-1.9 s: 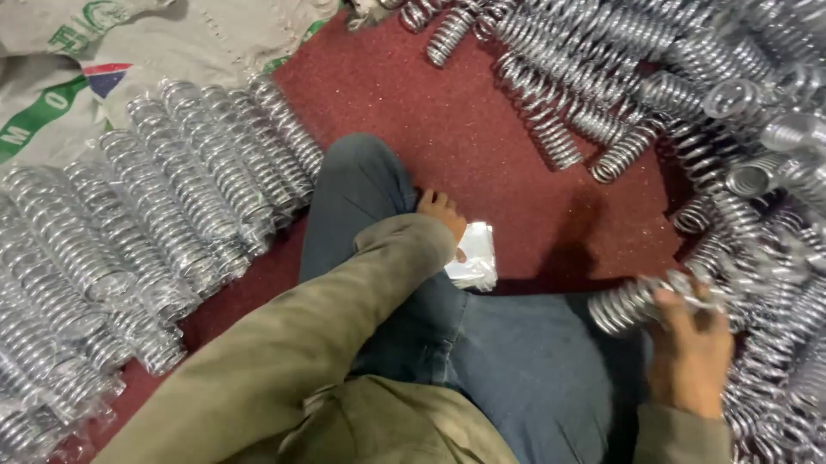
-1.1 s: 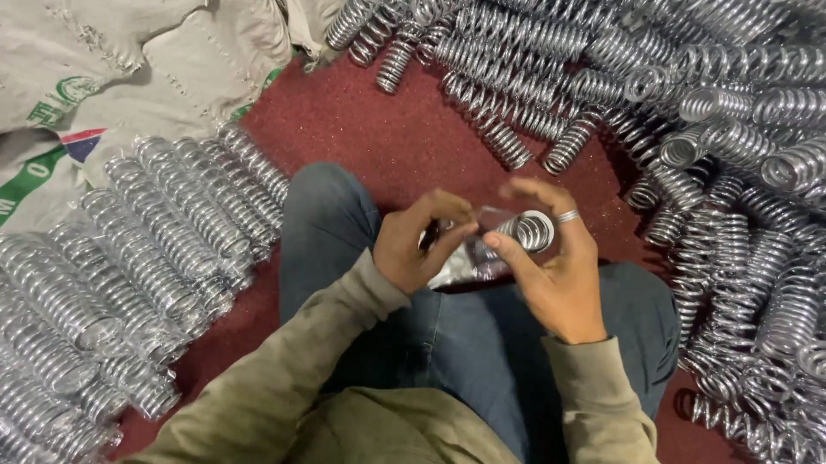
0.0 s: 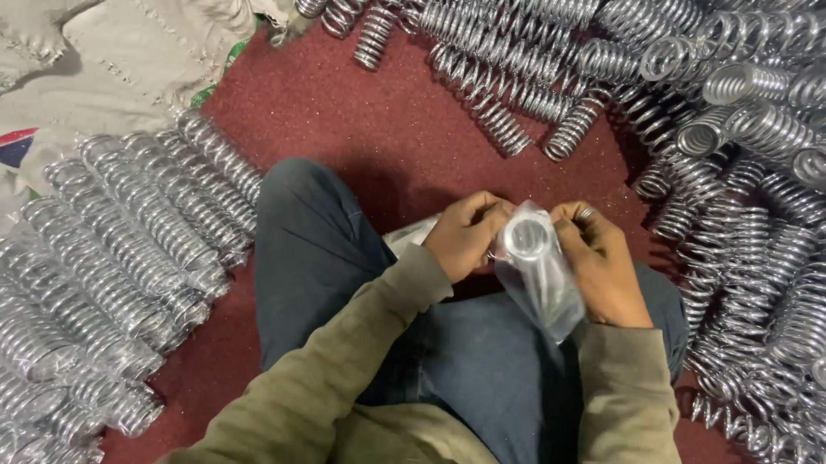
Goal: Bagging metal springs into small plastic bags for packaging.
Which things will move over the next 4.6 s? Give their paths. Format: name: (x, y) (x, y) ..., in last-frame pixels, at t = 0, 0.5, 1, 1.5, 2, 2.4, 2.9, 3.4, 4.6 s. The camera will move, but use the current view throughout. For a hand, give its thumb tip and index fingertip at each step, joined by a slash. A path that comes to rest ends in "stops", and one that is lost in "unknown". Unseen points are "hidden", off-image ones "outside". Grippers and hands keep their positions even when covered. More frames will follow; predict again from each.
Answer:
chrome coil spring: (523, 240) (525, 224) (509, 233) (494, 255) (493, 275) (545, 276) (489, 319) (497, 333) hidden
clear plastic bag: (537, 271) (521, 232) (504, 221) (494, 250) (495, 262) (546, 266) (497, 296) (501, 321) hidden
chrome coil spring: (749, 255) (749, 255) (749, 255) (749, 255) (749, 255) (749, 255) (749, 255) (749, 255) (717, 246)
left hand: (514, 210)/(518, 218) (482, 219)/(480, 227) (456, 242)/(453, 226) (492, 258)/(485, 228) (496, 310)/(486, 249) (524, 298)/(529, 251) (533, 299)/(530, 265) (542, 395)/(535, 308) (292, 259)/(293, 222)
right hand: (557, 217)/(546, 227) (517, 230)/(510, 230) (510, 243)/(518, 225) (502, 278)/(506, 247) (541, 273)/(524, 264) (588, 297)/(603, 278) (515, 289)/(517, 286) (539, 328)/(528, 321) (692, 246)/(734, 210)

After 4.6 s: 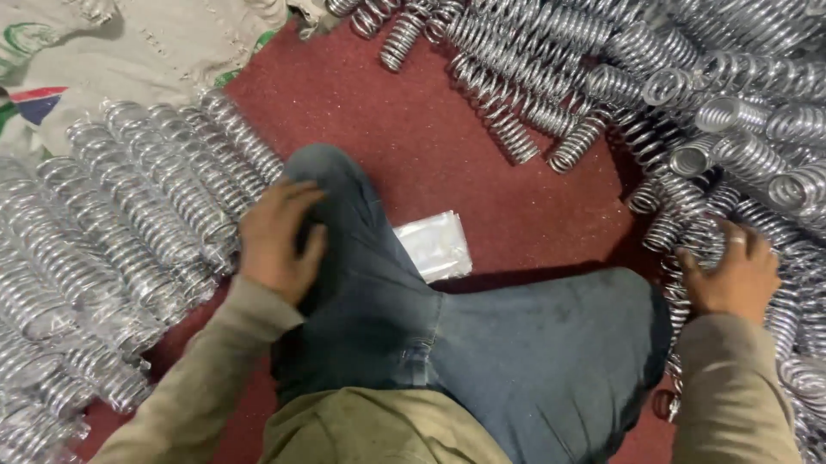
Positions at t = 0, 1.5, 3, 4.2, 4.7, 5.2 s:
chrome coil spring: (705, 247) (519, 272) (560, 274) (491, 248) (506, 247) (521, 169)
clear plastic bag: hidden (462, 203) (535, 372) (484, 252) (512, 245) (526, 163)
left hand: (319, 230)/(323, 194) (442, 174)/(459, 161) (591, 304)/(577, 311) (461, 234)/(461, 244) (476, 244)/(490, 220) (503, 242)/(481, 212)
right hand: (680, 250)/(718, 219) (504, 282)/(546, 272) (603, 342)/(598, 345) (503, 244)/(507, 235) (514, 244)/(522, 235) (472, 265)/(517, 220)

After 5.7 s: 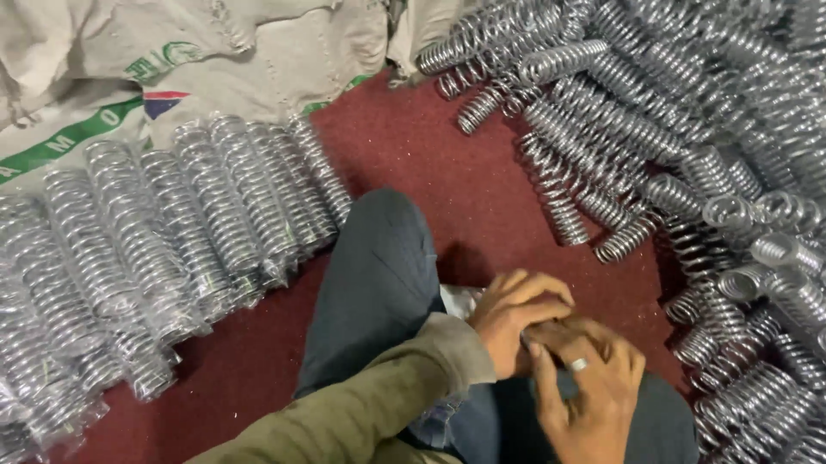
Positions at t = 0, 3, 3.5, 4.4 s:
chrome coil spring: (555, 196) (555, 196) (526, 224) (515, 218)
chrome coil spring: (587, 191) (587, 191) (543, 210) (527, 201)
chrome coil spring: hidden (576, 147) (576, 147) (550, 170)
left hand: (557, 340)/(570, 319) (320, 369)/(313, 344) (441, 241)/(435, 232) (441, 236)/(437, 232)
right hand: (537, 344)/(533, 331) (557, 242)/(587, 221) (533, 269)/(564, 236) (516, 258)/(569, 214)

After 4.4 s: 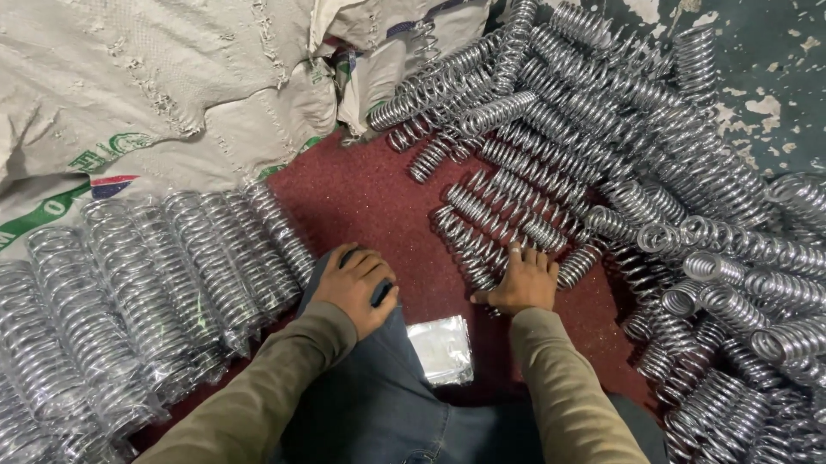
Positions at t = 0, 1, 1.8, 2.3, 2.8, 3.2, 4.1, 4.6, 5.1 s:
chrome coil spring: (467, 258) (514, 360) (528, 377) (546, 383) (546, 383) (546, 383) (552, 389) (548, 384) (542, 377)
clear plastic bag: hidden (440, 346) (444, 342) (497, 409) outside outside outside (560, 436) (553, 408)
chrome coil spring: (475, 241) (455, 275) stops
left hand: (395, 286)/(391, 282) (432, 342)/(420, 302) (430, 331)/(425, 313) (490, 387)/(510, 384) (531, 460)/(532, 457) (506, 399)/(497, 431) (532, 384)/(534, 389) (540, 352)/(537, 364) (535, 345)/(534, 364)
right hand: (472, 295)/(515, 248) (488, 363)/(513, 341) (488, 381)/(544, 345) (545, 437)/(590, 409) outside (537, 451)/(530, 457) (578, 417)/(578, 426) (576, 376)/(568, 384) (572, 366)/(559, 374)

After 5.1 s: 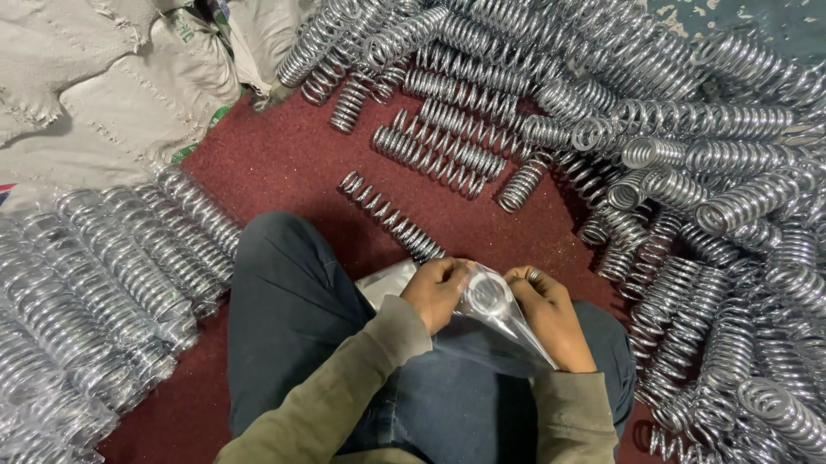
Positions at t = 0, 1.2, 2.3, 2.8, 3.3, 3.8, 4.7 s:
chrome coil spring: (483, 295) (464, 313) (473, 359) (295, 290) (9, 287) (23, 288) hidden
clear plastic bag: (497, 322) (460, 310) (473, 358) (297, 290) (10, 287) (23, 288) hidden
chrome coil spring: (392, 218) (392, 218) (392, 218) (392, 218) (392, 218) (381, 216) (470, 287)
clear plastic bag: hidden hidden hidden hidden hidden (391, 297) (398, 274)
left hand: (472, 265)/(477, 284) (449, 312)/(457, 282) (518, 402)/(529, 376) (326, 330)/(333, 282) (120, 296)/(46, 246) (365, 302)/(362, 286) (391, 255)/(385, 249)
right hand: (512, 278)/(501, 289) (477, 335)/(474, 313) (513, 383)/(507, 335) (329, 430)/(327, 354) (411, 400)/(402, 342) (403, 259)/(409, 214) (432, 302)/(455, 266)

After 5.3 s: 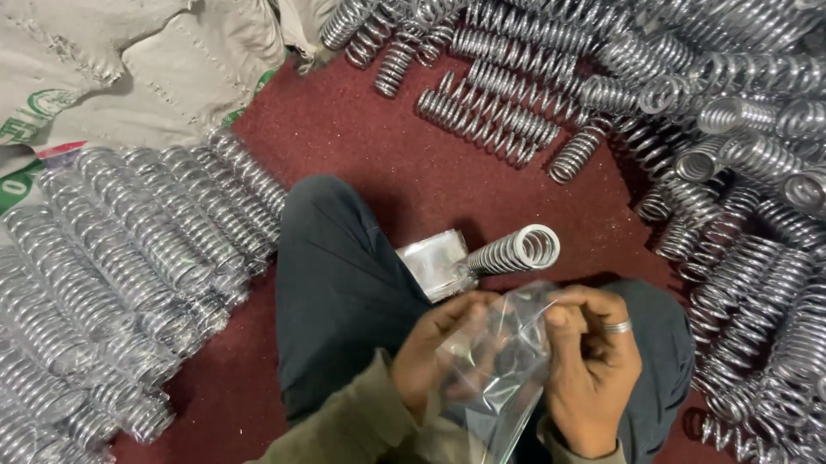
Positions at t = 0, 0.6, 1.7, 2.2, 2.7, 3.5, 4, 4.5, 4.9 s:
chrome coil spring: (514, 251) (514, 251) (506, 254) (509, 239) (497, 282) (480, 299) (37, 216) (64, 266) (64, 266)
clear plastic bag: (490, 367) (454, 365) (500, 246) (509, 237) (497, 282) (480, 299) (36, 216) (64, 266) (64, 266)
left hand: (489, 321)/(509, 305) (484, 270)/(482, 312) (470, 243)/(462, 246) (494, 279)/(482, 244) (510, 298)/(517, 249) (439, 337)/(431, 302) (126, 259)/(5, 210) (236, 258)/(214, 223) (429, 247)/(417, 220)
right hand: (555, 306)/(558, 304) (529, 314)/(522, 319) (513, 256)/(515, 244) (496, 287)/(504, 257) (520, 261)/(512, 254) (500, 331)/(485, 287) (561, 320)/(580, 287) unknown

